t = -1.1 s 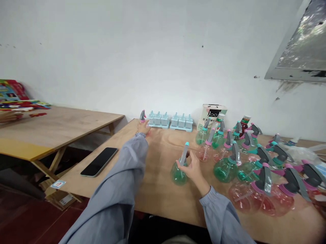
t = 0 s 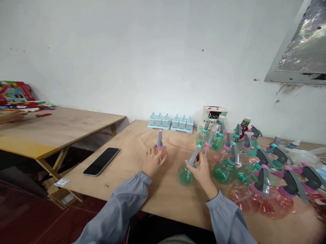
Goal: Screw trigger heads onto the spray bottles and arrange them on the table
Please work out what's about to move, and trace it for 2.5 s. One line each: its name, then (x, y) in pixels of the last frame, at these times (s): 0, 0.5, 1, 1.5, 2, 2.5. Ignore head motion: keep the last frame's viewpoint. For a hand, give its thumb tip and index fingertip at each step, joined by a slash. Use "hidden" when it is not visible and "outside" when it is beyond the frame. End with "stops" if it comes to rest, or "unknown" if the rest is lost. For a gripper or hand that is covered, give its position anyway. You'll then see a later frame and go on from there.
green spray bottle: (187, 171) (202, 172) stops
pink spray bottle: (160, 152) (173, 166) (174, 168) stops
left hand: (164, 156)/(165, 148) (179, 177)/(178, 163) (177, 161)/(173, 142) (179, 158)/(182, 148) (178, 159)/(180, 150) (178, 154)/(176, 156)
right hand: (186, 161)/(192, 159) (204, 158)/(208, 151) (203, 160)/(212, 147) (200, 171)/(210, 162) stops

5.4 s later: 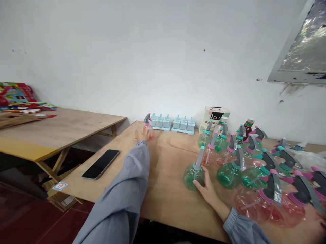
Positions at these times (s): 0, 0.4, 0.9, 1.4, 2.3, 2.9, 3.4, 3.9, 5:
green spray bottle: (194, 174) (184, 171) (177, 171) (176, 172) (175, 172) (174, 171) (173, 171) (172, 172) (144, 139)
pink spray bottle: (209, 155) (209, 155) (210, 154) (208, 157) (204, 165) (203, 165) (203, 165) (203, 166) (197, 171)
left hand: (149, 128)/(146, 125) (192, 169)/(189, 148) (186, 160)/(185, 151) (186, 161)/(186, 151) (186, 155)/(181, 157) (185, 154)/(182, 153) (182, 153)/(181, 154) (178, 166)/(171, 151) (146, 139)/(142, 137)
right hand: (194, 179)/(198, 167) (183, 177)/(187, 163) (202, 153)/(215, 146) (199, 157)/(211, 149) (196, 168)/(208, 157) (196, 169)/(208, 157) (196, 169)/(207, 157) (196, 170)/(207, 158) (203, 185)/(206, 173)

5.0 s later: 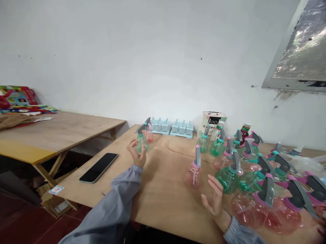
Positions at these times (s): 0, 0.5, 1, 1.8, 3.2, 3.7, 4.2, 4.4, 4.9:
pink spray bottle: (194, 175) (194, 175) (194, 175) (177, 173) (173, 172) (158, 166) (145, 157) (136, 152) (136, 152)
light green spray bottle: (203, 143) (203, 143) (203, 143) (204, 141) (197, 168) (196, 169) (194, 172) (189, 177) (184, 177)
left hand: (145, 142)/(141, 140) (171, 222)/(176, 227) (185, 163)/(181, 149) (183, 157)/(181, 158) (179, 158)/(180, 158) (163, 166)/(158, 160) unknown
right hand: (200, 188)/(203, 177) (198, 238)/(188, 241) (205, 182)/(206, 186) (198, 143)/(209, 142) (192, 174)/(203, 165) (192, 174)/(203, 165) (189, 178)/(200, 168) (184, 185)/(195, 173) (212, 185)/(233, 178)

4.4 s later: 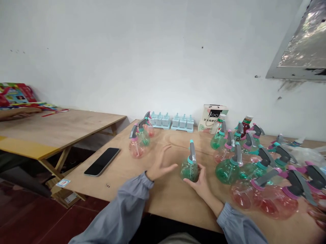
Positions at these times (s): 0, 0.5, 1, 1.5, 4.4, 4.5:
light green spray bottle: (190, 169) (185, 170) (183, 171) (179, 166) (127, 161) (127, 161)
dark green spray bottle: (228, 170) (228, 170) (225, 168) (210, 168) stops
pink spray bottle: (246, 193) (246, 193) (246, 193) (246, 193) (204, 190) (201, 186)
left hand: (175, 164)/(171, 146) (185, 159)/(185, 144) (189, 160)/(189, 149) (187, 152)/(186, 148) unknown
right hand: (185, 177)/(196, 165) (213, 177)/(233, 169) (219, 166)/(236, 158) (205, 171)/(217, 161) (200, 196)/(206, 177) (197, 195)/(204, 175)

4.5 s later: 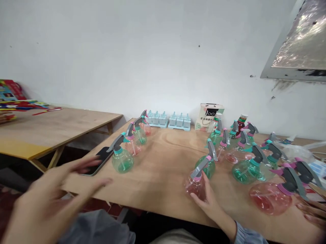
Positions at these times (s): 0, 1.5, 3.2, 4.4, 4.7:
dark green spray bottle: (205, 165) (205, 165) (197, 166) (178, 163) (179, 164)
pink spray bottle: (196, 185) (171, 161) (159, 128) stops
left hand: (123, 179)/(116, 154) (178, 150)/(179, 145) (163, 126)/(160, 123) (178, 151)/(180, 149) (179, 153)/(181, 151)
right hand: (193, 193)/(199, 173) (213, 165)/(217, 157) (197, 170)/(200, 158) (221, 154)/(230, 153) (218, 154)/(229, 152)

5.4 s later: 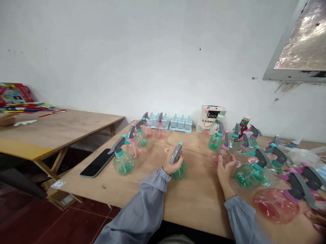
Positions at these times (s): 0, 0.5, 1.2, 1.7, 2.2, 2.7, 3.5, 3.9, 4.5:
dark green spray bottle: (178, 167) (174, 166) (155, 139) stops
pink spray bottle: (223, 157) (222, 156) (206, 160) (182, 167) (180, 168) (179, 167) (179, 173) (182, 171) (156, 160)
green spray bottle: (216, 141) (216, 141) (216, 141) (216, 141) (215, 141) (213, 159) (212, 160) stops
left hand: (181, 156)/(183, 153) (177, 157)/(175, 151) (156, 133)/(150, 128) (192, 154)/(186, 142) (186, 157)/(186, 144) (186, 158)/(184, 153) (185, 161)/(185, 156) (187, 162)/(186, 158) (162, 152)/(160, 144)
right hand: (219, 156)/(230, 154) (217, 155)/(230, 153) (200, 164)/(209, 156) (202, 155)/(209, 147) (211, 139)/(221, 137) (209, 159)/(220, 153) (209, 160)/(219, 153) stops

